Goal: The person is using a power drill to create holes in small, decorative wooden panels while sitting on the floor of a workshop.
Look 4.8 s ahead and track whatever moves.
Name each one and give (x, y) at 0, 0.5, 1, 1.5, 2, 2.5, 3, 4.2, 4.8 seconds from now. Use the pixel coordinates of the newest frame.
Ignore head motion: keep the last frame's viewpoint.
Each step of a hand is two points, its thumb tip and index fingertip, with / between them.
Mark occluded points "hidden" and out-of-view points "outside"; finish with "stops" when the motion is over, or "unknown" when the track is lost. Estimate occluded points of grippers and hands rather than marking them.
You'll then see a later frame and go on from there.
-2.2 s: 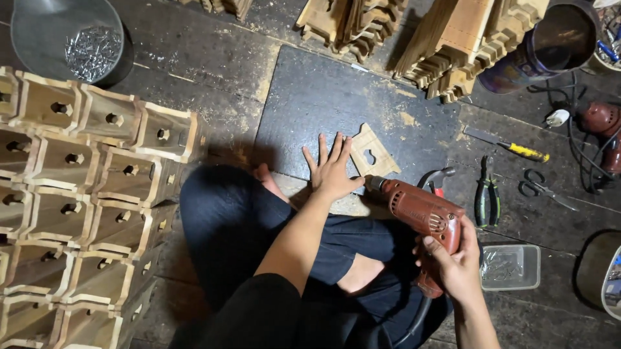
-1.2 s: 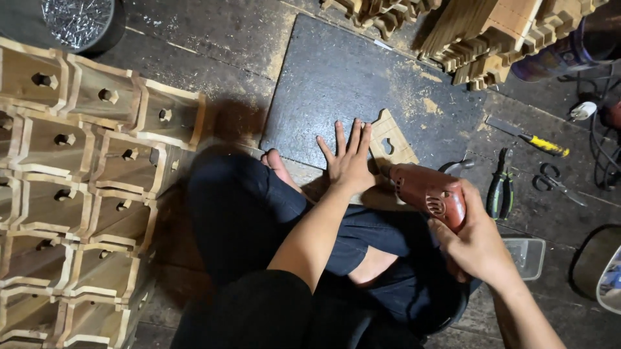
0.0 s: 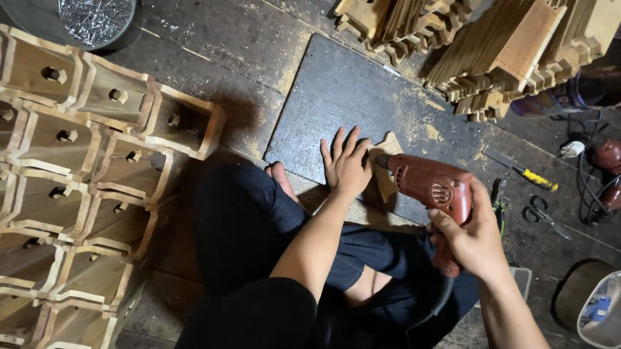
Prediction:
red power drill: (432, 184) (422, 181) (444, 199) (440, 209) (434, 208) (434, 211) (488, 247) (450, 243) (441, 237)
light wooden panel with cutout: (385, 167) (386, 165) (388, 165) (390, 166) (391, 165) (392, 165) (384, 160) (398, 176) (398, 176)
left hand: (369, 159)/(369, 142) (375, 179)/(369, 141) (371, 178)/(373, 141) (375, 178)/(373, 141) (376, 180)/(374, 143) (384, 189)/(374, 145) (379, 183)/(378, 142) (390, 202)/(384, 157) (390, 211)/(383, 156)
right hand: (433, 211)/(451, 177) (426, 207)/(445, 165) (448, 227)/(476, 189) (446, 233)/(475, 202) (436, 233)/(462, 195) (432, 234)/(461, 193) (487, 278)/(523, 251) (450, 271)/(475, 240) (443, 266)/(466, 222)

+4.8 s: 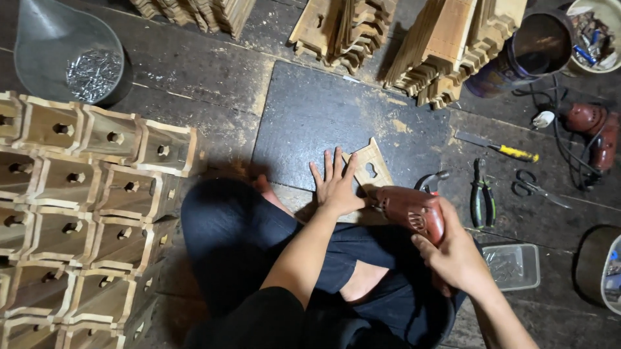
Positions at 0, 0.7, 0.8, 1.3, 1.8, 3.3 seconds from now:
red power drill: (411, 212) (423, 189) (417, 178) (395, 171) (388, 169) (409, 193)
left hand: (370, 203)/(354, 154) (359, 177)/(345, 146) (347, 167)/(344, 149) (346, 167)/(344, 150) (348, 170)/(343, 148) (360, 180)/(347, 149)
right hand: (417, 239)/(432, 195) (429, 215)/(449, 178) (422, 204)/(443, 167) (400, 193)/(414, 159) (394, 189)/(408, 151) (417, 217)/(431, 180)

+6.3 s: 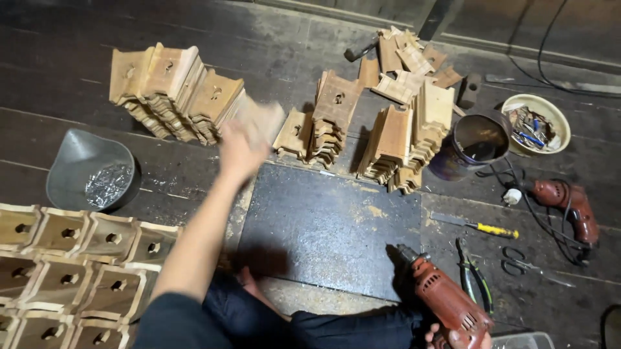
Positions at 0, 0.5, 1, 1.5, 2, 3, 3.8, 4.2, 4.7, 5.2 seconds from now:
red power drill: (449, 299) (456, 312) (453, 319) (413, 315) (399, 306) (374, 294) (363, 258) (355, 254) (348, 249) (354, 251)
brown wooden panel with cutout: (258, 122) (314, 203) (343, 267) (346, 254) stops
left hand: (254, 125)/(241, 124) (308, 223)/(313, 204) (332, 278)/(333, 245) (343, 277)/(330, 247) (345, 278)/(331, 249) (349, 283)/(329, 248) (323, 250)/(321, 237) (326, 253)/(323, 239) (335, 264)/(321, 234) (337, 259)/(323, 237)
right hand: (449, 330)/(448, 311) (456, 344)/(474, 327) outside/(475, 333) outside/(439, 313) (410, 340)/(426, 302) (383, 323)/(391, 278) (369, 278)/(379, 243) (361, 275)/(369, 242) (358, 271)/(358, 240) (363, 276)/(371, 231)

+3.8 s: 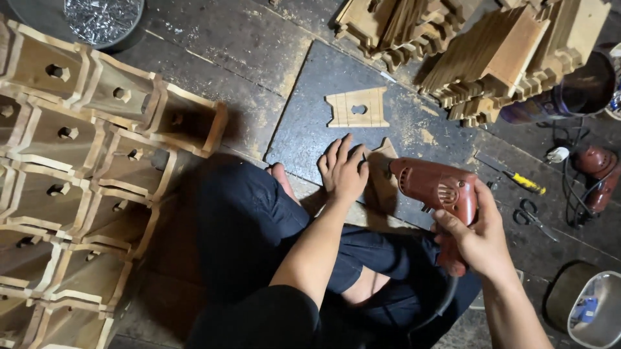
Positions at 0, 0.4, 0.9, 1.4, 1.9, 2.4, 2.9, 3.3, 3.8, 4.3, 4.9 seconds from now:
red power drill: (435, 188) (427, 182) (423, 175) (433, 181) (438, 204) (435, 203) (423, 201) (473, 222) (466, 241) (453, 242) (449, 237)
left hand: (365, 163)/(365, 148) (365, 166)/(367, 150) (371, 179)/(364, 145) (377, 175)/(365, 148) (373, 179)/(369, 146) (376, 178)/(369, 146) (382, 189)/(370, 149) (375, 180)/(408, 153) (371, 186)/(377, 158) (389, 198)/(372, 159) (390, 201)/(376, 156)
right hand: (439, 211)/(458, 178) (432, 206)/(447, 174) (430, 201)/(437, 169) (440, 209)/(459, 163) (441, 228)/(461, 193) (438, 225)/(452, 194) (428, 225)/(447, 187) (474, 251)/(506, 219) (468, 269)/(495, 241) (453, 270)/(480, 239) (451, 265)/(472, 232)

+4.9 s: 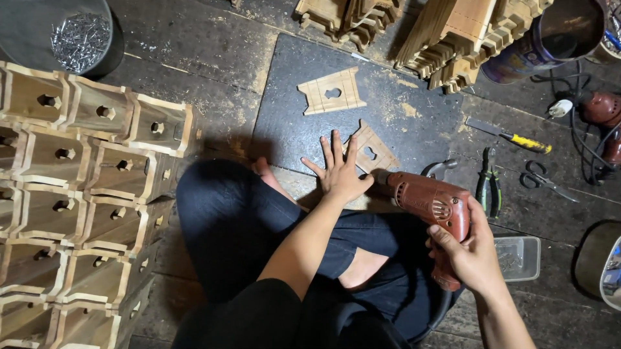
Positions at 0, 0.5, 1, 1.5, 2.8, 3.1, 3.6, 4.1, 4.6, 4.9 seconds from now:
red power drill: (429, 201) (416, 195) (429, 191) (399, 158) (383, 158) (417, 165) (420, 181) (413, 179) (403, 180) (417, 182)
left hand: (373, 176)/(353, 134) (369, 187)/(353, 136) (380, 185)/(353, 135) (345, 159)/(341, 140) (362, 162)/(341, 135) (361, 167)/(352, 138) (363, 167)/(351, 139) (363, 165)/(351, 139) (371, 177)/(351, 138) (371, 177)/(351, 138)
right hand: (433, 227)/(453, 193) (422, 222)/(437, 181) (438, 220)/(460, 180) (404, 183)/(419, 144) (392, 182)/(403, 140) (421, 193)/(440, 151) (425, 207)/(441, 172) (418, 204)/(431, 168) (411, 204)/(424, 164) (425, 207)/(448, 166)

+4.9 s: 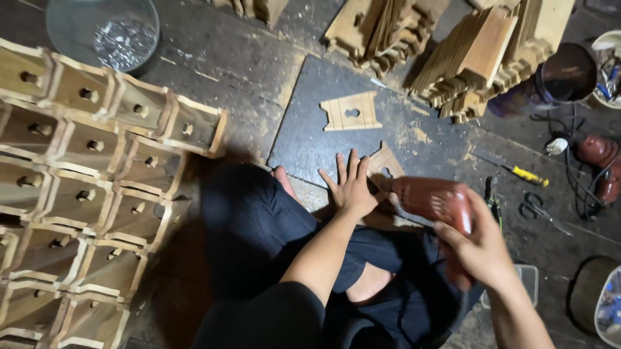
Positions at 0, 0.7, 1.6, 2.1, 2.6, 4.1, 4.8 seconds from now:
red power drill: (432, 202) (501, 224) (487, 220) (479, 215) (484, 222) (445, 235) (429, 220)
brown wooden panel with cutout: (385, 170) (387, 193) (319, 20) (355, 27) stops
light wooden panel with cutout: (351, 112) (351, 112) (351, 112) (351, 112) (372, 164) (393, 179) (392, 176)
left hand: (384, 195)/(366, 157) (402, 182)/(375, 144) (306, 34)/(286, 14) (353, 59)/(338, 47) (368, 174)/(371, 139) (388, 202)/(376, 159) (370, 206)/(375, 158)
right hand: (439, 226)/(461, 189) (498, 247)/(507, 228) (489, 240)/(497, 221) (479, 234)/(468, 235) (484, 245)/(503, 234) (450, 263)/(472, 232) (435, 248)/(449, 206)

